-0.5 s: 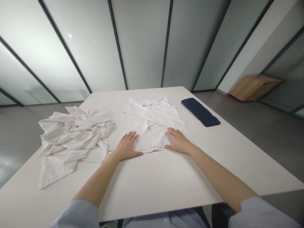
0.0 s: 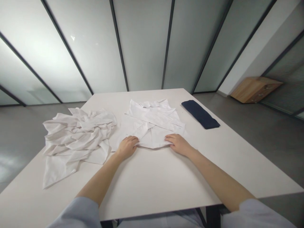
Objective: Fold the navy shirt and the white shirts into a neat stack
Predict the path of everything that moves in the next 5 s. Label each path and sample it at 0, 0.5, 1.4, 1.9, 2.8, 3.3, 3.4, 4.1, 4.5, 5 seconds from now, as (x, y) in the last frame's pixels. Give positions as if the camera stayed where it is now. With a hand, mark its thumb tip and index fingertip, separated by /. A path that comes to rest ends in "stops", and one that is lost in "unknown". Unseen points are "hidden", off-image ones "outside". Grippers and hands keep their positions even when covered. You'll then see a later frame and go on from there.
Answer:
white shirt: (153, 125) (154, 123) (154, 129) (153, 131) (153, 131) (153, 131) (153, 131) (153, 131) (154, 130) (156, 138)
left hand: (134, 146)/(140, 143) (117, 142)/(124, 139) (125, 115)/(123, 111) (137, 135)/(133, 128) (136, 135)/(137, 130) (136, 136)/(137, 131) (136, 136)/(137, 131) (138, 136)/(138, 129) (141, 140)/(137, 130) (148, 135)/(148, 127)
right hand: (171, 144)/(163, 142) (192, 139)/(183, 135) (179, 111)/(180, 108) (170, 132)/(170, 127) (162, 130)/(159, 124) (147, 123)/(148, 118) (156, 120)/(157, 116) (160, 144)/(157, 136) (164, 136)/(162, 130) (164, 128)/(165, 121)

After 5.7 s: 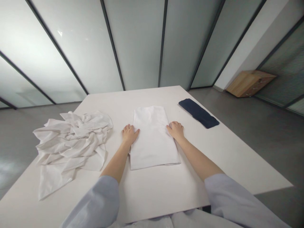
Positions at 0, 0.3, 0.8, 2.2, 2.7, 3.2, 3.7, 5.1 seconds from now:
white shirt: (152, 136) (153, 136) (153, 136) (152, 137) (152, 137) (153, 125) (152, 114) (153, 128)
left hand: (138, 129)/(134, 127) (138, 130)/(136, 127) (138, 129)/(135, 120) (137, 133)/(138, 128) (135, 130)/(138, 128) (137, 108)/(136, 109) (134, 127)/(139, 119) (133, 139)/(141, 130)
right hand: (167, 126)/(168, 124) (168, 127)/(169, 126) (167, 125)/(166, 121) (168, 131)/(164, 125) (169, 127)/(166, 125) (172, 104)/(173, 107) (171, 124)/(166, 121) (169, 133)/(166, 130)

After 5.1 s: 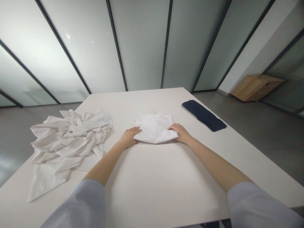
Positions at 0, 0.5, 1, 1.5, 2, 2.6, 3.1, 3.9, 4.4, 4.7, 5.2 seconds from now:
white shirt: (155, 129) (154, 126) (152, 125) (148, 127) (149, 127) (148, 127) (151, 130) (174, 124) (201, 112) (206, 106) (205, 109)
left hand: (133, 140)/(141, 130) (136, 133)/(140, 129) (135, 125)/(135, 127) (128, 126)/(127, 124) (142, 132)/(141, 126) (132, 126)/(129, 121) (131, 125)/(128, 121) stops
right hand: (172, 135)/(168, 132) (170, 130)/(166, 128) (171, 124)/(171, 129) (172, 124)/(171, 126) (161, 134)/(158, 129) (164, 133)/(162, 125) (158, 129)/(160, 125) (179, 125)/(179, 123) (208, 112)/(209, 111) (213, 106)/(217, 104) unknown

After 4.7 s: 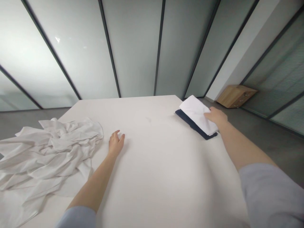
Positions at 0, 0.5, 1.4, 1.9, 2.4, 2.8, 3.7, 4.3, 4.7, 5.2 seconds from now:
white shirt: (198, 115) (198, 118) (199, 128) stops
white shirt: (55, 141) (55, 141) (55, 141) (55, 141) (55, 141) (54, 147) (134, 118) (146, 128) (148, 127) (145, 136)
left hand: (123, 135)/(120, 131) (123, 135)/(120, 131) (127, 138)/(127, 136) (127, 138)/(127, 137) (127, 141)/(127, 137) (88, 135)/(77, 127) (127, 111)/(123, 99) (141, 147)/(141, 143) (133, 140)/(131, 133) (141, 142)/(133, 132)

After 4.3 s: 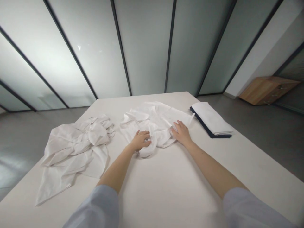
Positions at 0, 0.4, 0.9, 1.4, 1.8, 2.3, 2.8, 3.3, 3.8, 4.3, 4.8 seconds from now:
white shirt: (156, 124) (157, 123) (154, 131) (158, 136) (157, 136) (152, 138) (149, 139) (157, 138) (157, 143) (156, 151) (156, 156)
left hand: (151, 142)/(150, 139) (143, 135)/(141, 129) (150, 137)/(143, 128) (143, 134)/(139, 124) (153, 139)/(150, 125) (127, 124)/(130, 122) (130, 123)/(133, 121) (144, 134)/(140, 127) (143, 146)/(137, 130) (145, 135)/(141, 128) (144, 125)/(139, 118)
right hand: (173, 129)/(173, 124) (171, 134)/(176, 134) (152, 146)/(149, 144) (170, 135)/(173, 131) (167, 128)/(166, 131) (155, 127)/(152, 125) (157, 130)/(157, 133) (190, 118)/(190, 115) (177, 141)/(181, 138) (167, 134)/(168, 127) (163, 126)/(162, 119)

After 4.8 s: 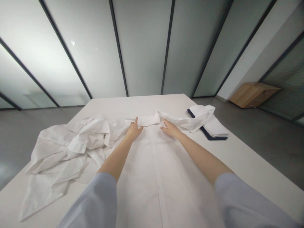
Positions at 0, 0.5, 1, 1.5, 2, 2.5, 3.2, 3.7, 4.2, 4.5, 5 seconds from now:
left hand: (142, 127)/(137, 120) (143, 115)/(139, 109) (148, 132)/(142, 125) (144, 136)/(140, 129) (143, 137)/(139, 130) (144, 137)/(139, 130) (143, 137)/(140, 130) (148, 136)/(147, 136) (152, 138)/(151, 135) (149, 139)/(151, 131) (143, 143)/(144, 141)
right hand: (161, 128)/(161, 121) (156, 113)/(157, 107) (168, 137)/(170, 130) (169, 134)/(170, 129) (207, 118)/(207, 111) (203, 119)/(203, 115) (166, 130)/(165, 128) (165, 131)/(166, 135) (161, 144)/(157, 139) (168, 133)/(167, 129) (176, 122)/(178, 121)

